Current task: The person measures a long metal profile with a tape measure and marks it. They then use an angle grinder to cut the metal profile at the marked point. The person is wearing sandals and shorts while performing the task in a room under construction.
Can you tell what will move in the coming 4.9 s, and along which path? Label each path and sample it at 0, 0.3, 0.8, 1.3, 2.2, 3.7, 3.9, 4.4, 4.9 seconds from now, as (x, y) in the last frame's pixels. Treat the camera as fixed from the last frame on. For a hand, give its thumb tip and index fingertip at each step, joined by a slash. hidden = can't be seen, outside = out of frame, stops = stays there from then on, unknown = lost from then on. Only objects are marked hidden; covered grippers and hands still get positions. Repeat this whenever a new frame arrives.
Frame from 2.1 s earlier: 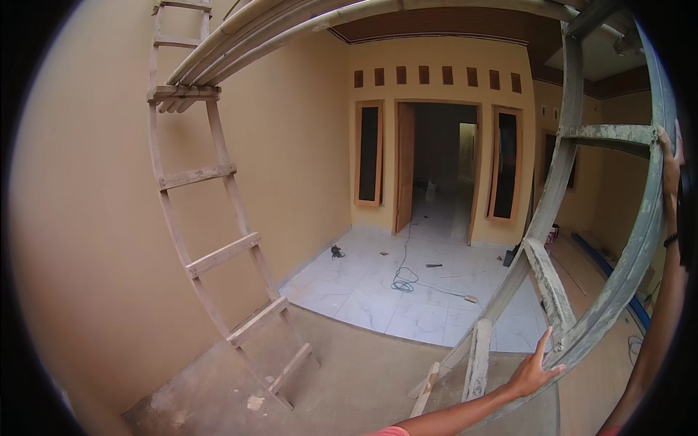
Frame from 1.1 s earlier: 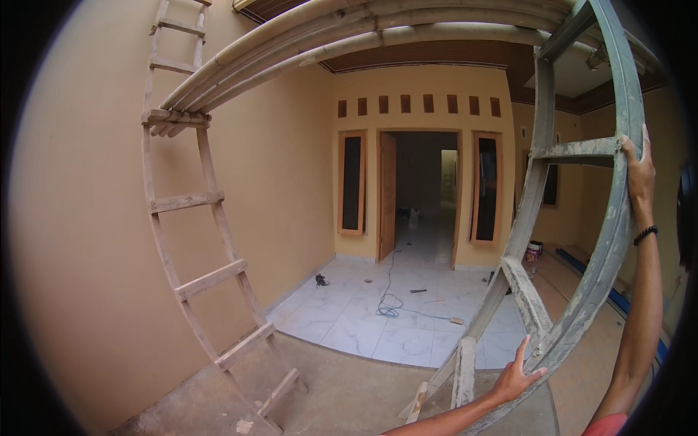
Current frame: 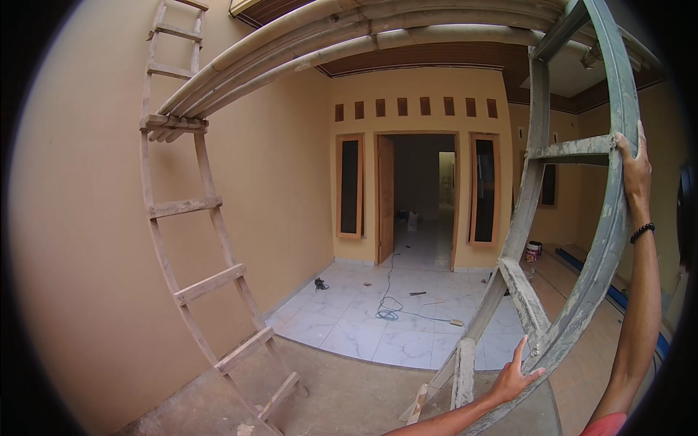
right hand: (621, 135)/(638, 122) (620, 136)/(638, 122) (620, 135)/(637, 123) (619, 135)/(638, 122) (616, 136)/(638, 125) (616, 136)/(639, 125) (614, 136)/(638, 125) (619, 134)/(641, 120) (649, 233)/(653, 214)

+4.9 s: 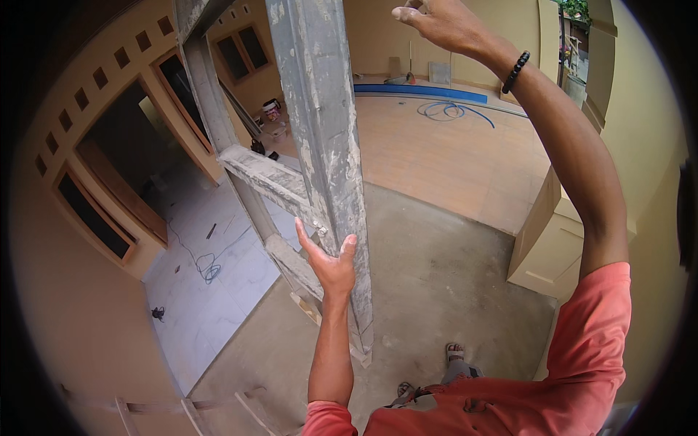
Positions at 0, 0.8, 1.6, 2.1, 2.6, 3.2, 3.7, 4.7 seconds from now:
left hand: (354, 235)/(299, 219) (327, 257)/(296, 257) (342, 233)/(290, 239) (360, 226)/(322, 230) (395, 242)/(377, 235) (401, 191)/(392, 192) (394, 185)/(392, 192) (365, 117)/(362, 130)
right hand: (397, 9)/outside (489, 301)/(491, 300) (464, 269)/(462, 267) (469, 276)/(466, 274) (471, 274)/(465, 273) (498, 224)/(493, 227) (472, 145)/(467, 146) (355, 103)/(351, 105)

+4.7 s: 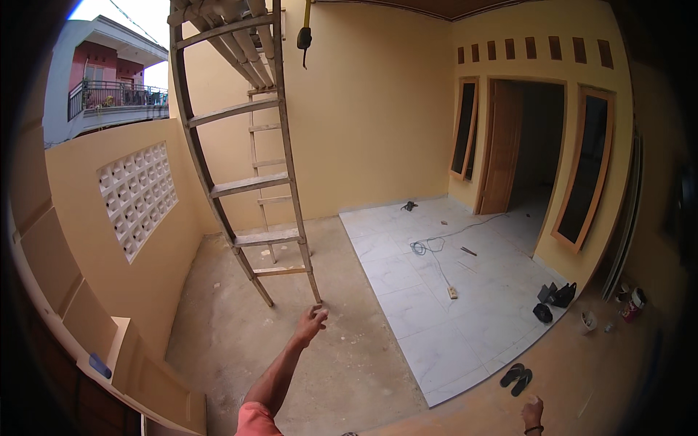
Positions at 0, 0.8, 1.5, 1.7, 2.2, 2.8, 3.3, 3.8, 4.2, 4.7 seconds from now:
orange and black tape measure: (304, 38) (304, 38) (326, 33) (320, 45) (378, 187) outside outside hidden hidden hidden
left hand: (326, 311)/(322, 307) (324, 70)/(291, 51) (327, 29)/(324, 27) (324, 40)/(318, 39) (379, 188)/(378, 178) (426, 430)/(414, 434) outside unknown
right hand: (529, 406)/(529, 398) (476, 278)/(478, 271) (440, 213)/(439, 208) (414, 152)/(412, 142) (408, 176)/(429, 175) outside outside unknown

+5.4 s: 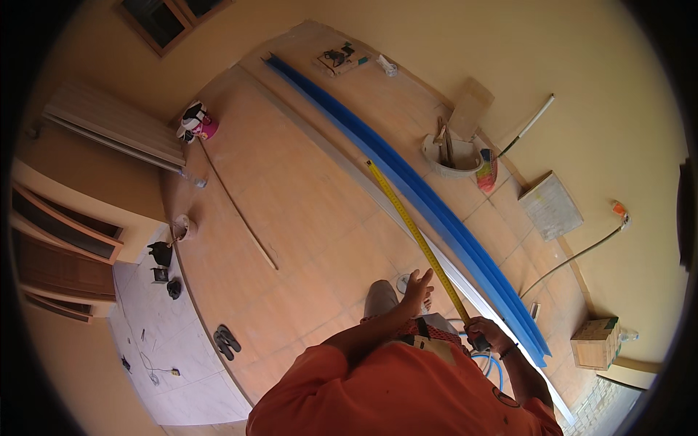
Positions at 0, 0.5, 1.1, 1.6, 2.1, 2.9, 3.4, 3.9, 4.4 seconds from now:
orange and black tape measure: (479, 340) (449, 275) (414, 327) (406, 320) (411, 319) hidden hidden (407, 320) (407, 320)
long silver metal profile: (425, 238) (425, 238) (425, 238) (425, 238) (439, 263) (425, 269) (382, 221) (423, 257) (426, 261)
left hand: (428, 270)/(420, 271) (386, 162)/(387, 167) (380, 226)/(380, 221) (372, 205)/(383, 194) (377, 206)/(385, 197) (364, 212)/(374, 199) (356, 196)/(360, 192) (355, 197)/(361, 191) (342, 183)/(349, 176)
right hand: (473, 328)/(467, 325) (441, 303)/(442, 294) (413, 322)/(416, 322) (405, 320)/(411, 329) (405, 318)/(412, 329) (422, 270)/(427, 264) (429, 274)/(430, 272) (448, 279)/(449, 278) (462, 309)/(464, 306)

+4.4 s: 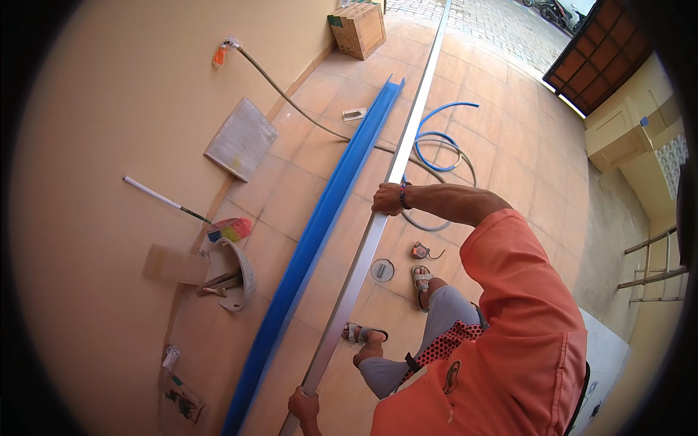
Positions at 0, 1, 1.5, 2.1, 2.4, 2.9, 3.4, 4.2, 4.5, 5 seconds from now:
long silver metal profile: (354, 278) (402, 185) (367, 243) (360, 193) (373, 178) (424, 193) (468, 134) (455, 152) (463, 155) (489, 184)
left hand: (314, 397)/(303, 392) (370, 295)/(357, 292) (416, 190)/(410, 189) (454, 124)/(448, 120) (481, 120)/(477, 117) (524, 126)/(522, 123) (535, 105)/(528, 103) (523, 83)/(518, 80) (525, 79)/(520, 77) (548, 111)/(543, 111)
right hand: (390, 211)/(385, 210) (424, 93)/(421, 93) (435, 46)/(432, 46) (437, 40)/(433, 41) (449, 39)/(445, 40) (498, 28)/(494, 28) (494, 19)/(490, 20) (486, 37)/(483, 37) (488, 39)/(485, 40) (493, 42)/(491, 42)

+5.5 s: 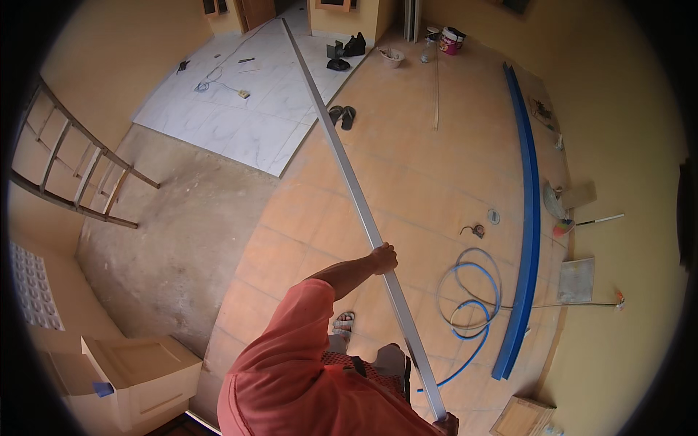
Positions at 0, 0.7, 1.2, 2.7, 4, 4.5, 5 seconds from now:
long silver metal profile: (388, 275) (355, 174) (340, 152) (340, 165) (334, 83) stops
left hand: (378, 271)/(383, 268) (344, 158)/(347, 157) (327, 131)/(329, 132) (333, 145)/(338, 147) (232, 137)/(232, 140) (208, 117)/(208, 124) (167, 97)/(167, 102)
right hand: (437, 420)/(438, 420) (404, 300)/(408, 299) (371, 230)/(376, 232) (365, 231)/(369, 231) (352, 109)/(357, 113) (260, 39)/(262, 40) (235, 66)/(238, 68)

